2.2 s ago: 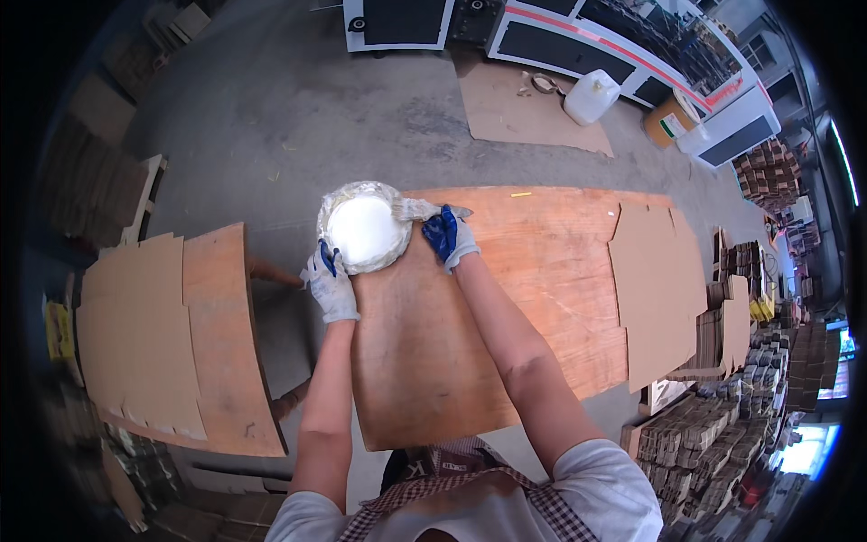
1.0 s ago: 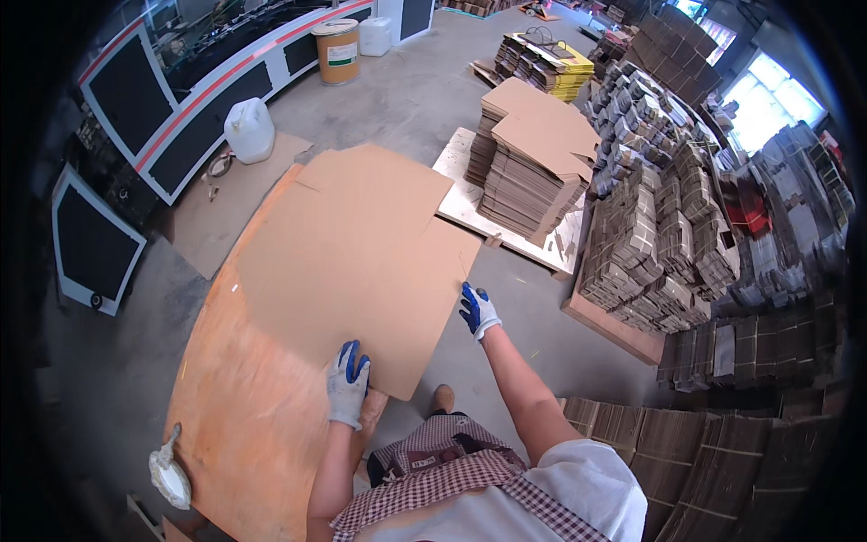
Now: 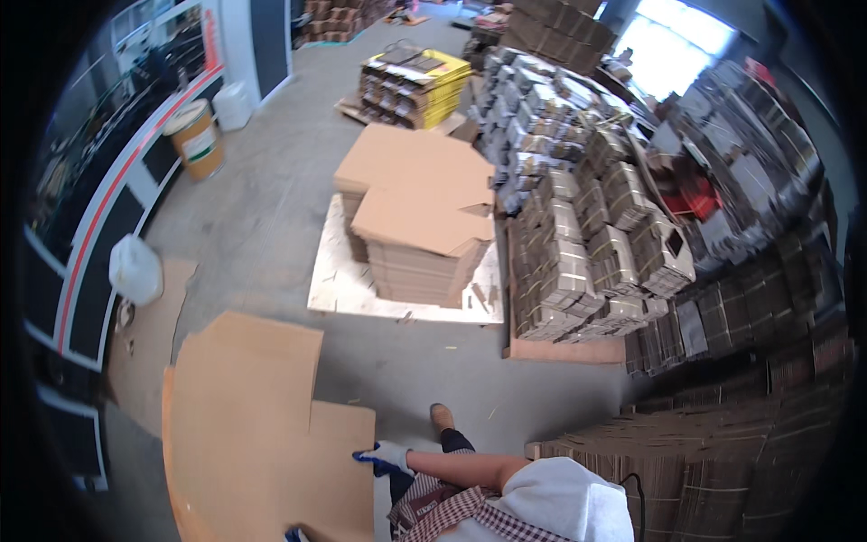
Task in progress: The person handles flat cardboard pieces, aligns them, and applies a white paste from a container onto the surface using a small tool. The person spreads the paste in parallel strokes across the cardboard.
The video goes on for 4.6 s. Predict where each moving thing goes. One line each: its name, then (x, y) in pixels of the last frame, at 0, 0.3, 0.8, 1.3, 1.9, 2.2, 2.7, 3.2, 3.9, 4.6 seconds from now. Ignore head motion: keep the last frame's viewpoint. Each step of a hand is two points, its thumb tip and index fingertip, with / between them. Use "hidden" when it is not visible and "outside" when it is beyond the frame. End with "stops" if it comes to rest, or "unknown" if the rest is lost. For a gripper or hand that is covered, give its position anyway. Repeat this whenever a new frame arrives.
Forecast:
thin stack of die-cut cardboard sheets: (257, 440) (256, 404) (255, 394) (258, 413) (252, 421) (251, 422) (263, 409) (374, 256) (691, 137) (710, 168)
left hand: (299, 529)/(292, 527) (300, 522)/(296, 522) (365, 491)/(370, 469) (358, 487)/(356, 463) (362, 493)/(354, 476) (360, 493)/(351, 475) (363, 511)/(359, 491) (340, 432)/(361, 417) (578, 244)/(573, 234) (492, 279)/(491, 278)
right hand: (354, 454)/(355, 456) (351, 398)/(355, 403) (304, 410)/(306, 407) (308, 403)/(311, 402) (308, 403)/(309, 406) (296, 400)/(293, 409) (303, 416)/(297, 418) (431, 305)/(413, 298) (711, 166)/(703, 158) (721, 192)/(718, 192)

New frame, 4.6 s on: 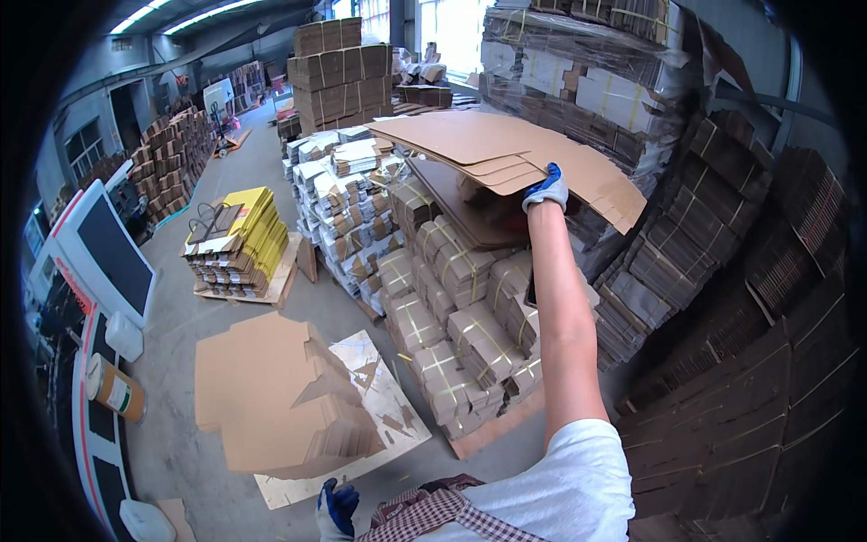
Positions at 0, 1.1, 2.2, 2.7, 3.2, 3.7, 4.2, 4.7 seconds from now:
thin stack of die-cut cardboard sheets: (508, 152) (502, 153) (494, 138) stops
thick stack of die-cut cardboard sheets: (264, 386) (264, 386) (264, 391) (264, 387) (248, 382) (232, 413) (179, 491) hidden
left hand: (328, 491)/(334, 481) (331, 506)/(342, 498) (255, 445)/(262, 453) (255, 452)/(256, 460) (248, 440)/(255, 439) (236, 468)/(240, 461) outside unknown
right hand: (553, 160)/(550, 160) (548, 186)/(533, 189) (355, 404)/(371, 416) (358, 409)/(377, 414) (350, 385)/(349, 391) (297, 322)/(294, 327) (65, 401)/(71, 406) unknown

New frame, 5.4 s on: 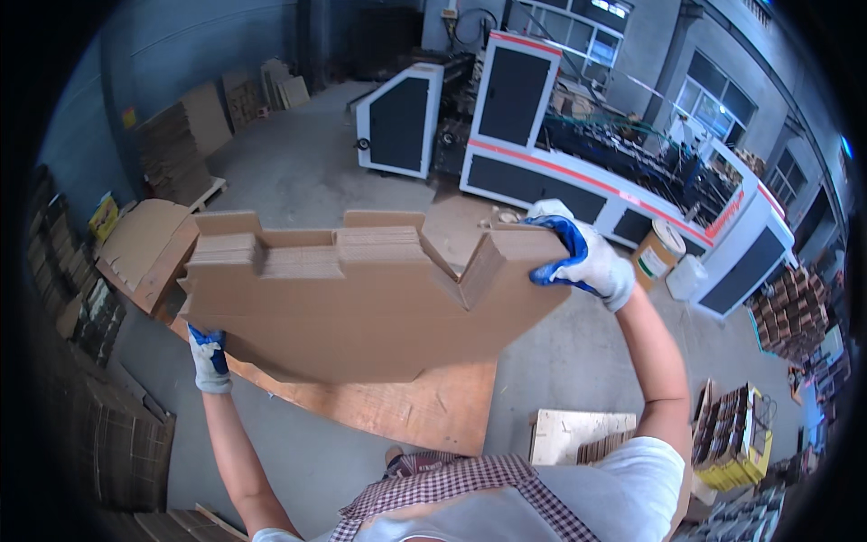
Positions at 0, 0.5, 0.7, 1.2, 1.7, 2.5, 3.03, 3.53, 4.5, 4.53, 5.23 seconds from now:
thick stack of die-cut cardboard sheets: (359, 298) (357, 296) (360, 317) (364, 301) (401, 283) (462, 311) (432, 322) (417, 379) (472, 364) (474, 365) (488, 364)
left hand: (215, 320)/(200, 299) (210, 333)/(209, 317) (201, 332)/(204, 319) (200, 307)/(204, 293) (228, 298)/(234, 299) (273, 298)/(275, 296) (302, 277)/(306, 276) (339, 331)/(331, 337) (451, 382)/(465, 373) (452, 383)/(465, 373) (526, 427)/(531, 403)
right hand: (539, 274)/(529, 220) (560, 271)/(567, 247) (560, 299)/(532, 281) (531, 335)/(525, 325) (509, 326)/(514, 325) (548, 371)/(556, 362) (555, 351)/(547, 362) (525, 391)/(519, 412) (502, 396)/(511, 403) (504, 396)/(511, 403) (510, 419)/(494, 410)

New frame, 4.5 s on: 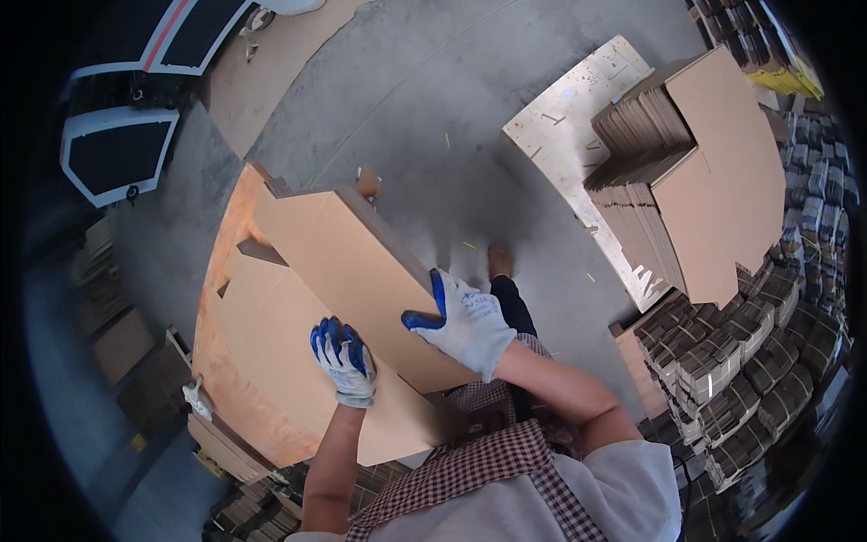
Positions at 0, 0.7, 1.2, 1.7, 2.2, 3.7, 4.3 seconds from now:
thick stack of die-cut cardboard sheets: (339, 318) (348, 296) (344, 297) (345, 300) (345, 297) (362, 288) (353, 292)
left hand: (357, 341)/(347, 329) (485, 321)/(463, 255) (453, 345)/(441, 269) (476, 346)/(467, 272) (461, 358)/(453, 287) (470, 351)/(461, 281) (465, 347)/(463, 282)
right hand: (409, 323)/(440, 276) (466, 273)/(438, 275) (466, 297)/(455, 281) (466, 295)/(445, 296) (479, 302)/(461, 288) (466, 300)/(454, 290) (468, 302)/(464, 294)

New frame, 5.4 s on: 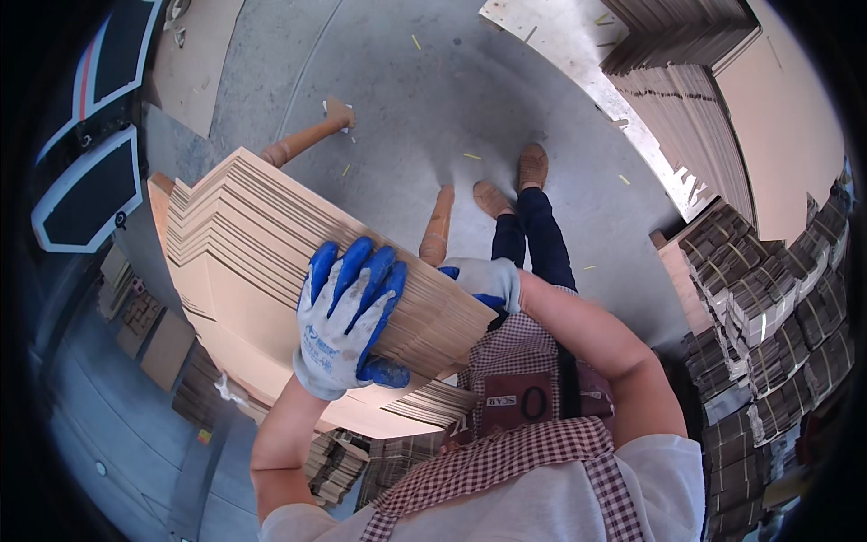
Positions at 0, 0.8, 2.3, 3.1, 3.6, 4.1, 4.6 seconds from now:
thick stack of die-cut cardboard sheets: (291, 285) (281, 293) (273, 294) (278, 304) (284, 304) stops
left hand: (421, 362)/(398, 276) (445, 355)/(422, 265) (405, 306)/(408, 284) (429, 353)/(408, 268) (428, 359)/(412, 275) (415, 373)/(399, 284) (431, 379)/(416, 288)
right hand: (429, 296)/(412, 280) (461, 306)/(429, 291) (442, 300)/(442, 275) (443, 285)/(439, 279) (444, 275)/(440, 268) (436, 281)/(453, 279) (437, 282)/(431, 269)

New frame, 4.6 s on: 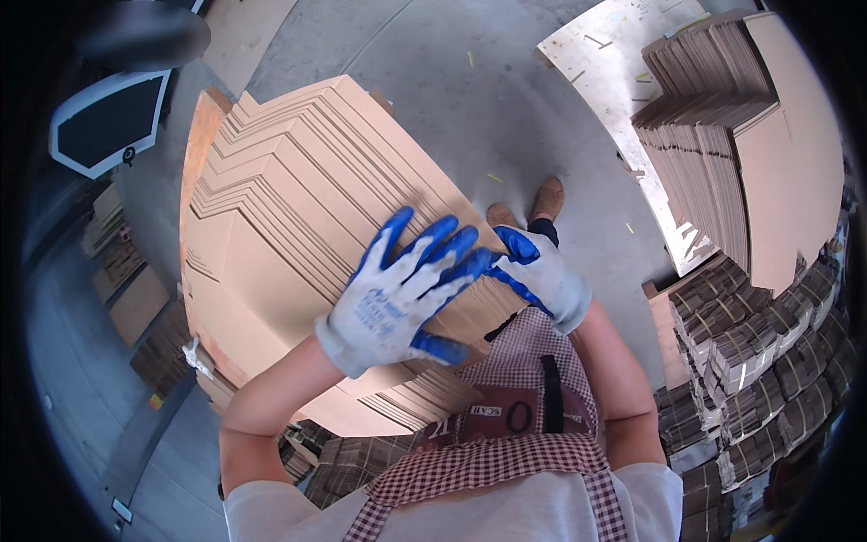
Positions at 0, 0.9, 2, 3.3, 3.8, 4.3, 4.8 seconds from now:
thick stack of die-cut cardboard sheets: (322, 255) (323, 250) (324, 247) (323, 244) (324, 239) (328, 235) (328, 242)
right hand: (483, 263)/(474, 252) (484, 259)/(471, 234) (487, 263)/(478, 248) (497, 262)/(489, 257) (520, 247)/(514, 249) (518, 255)/(511, 252) (506, 264)/(503, 249)

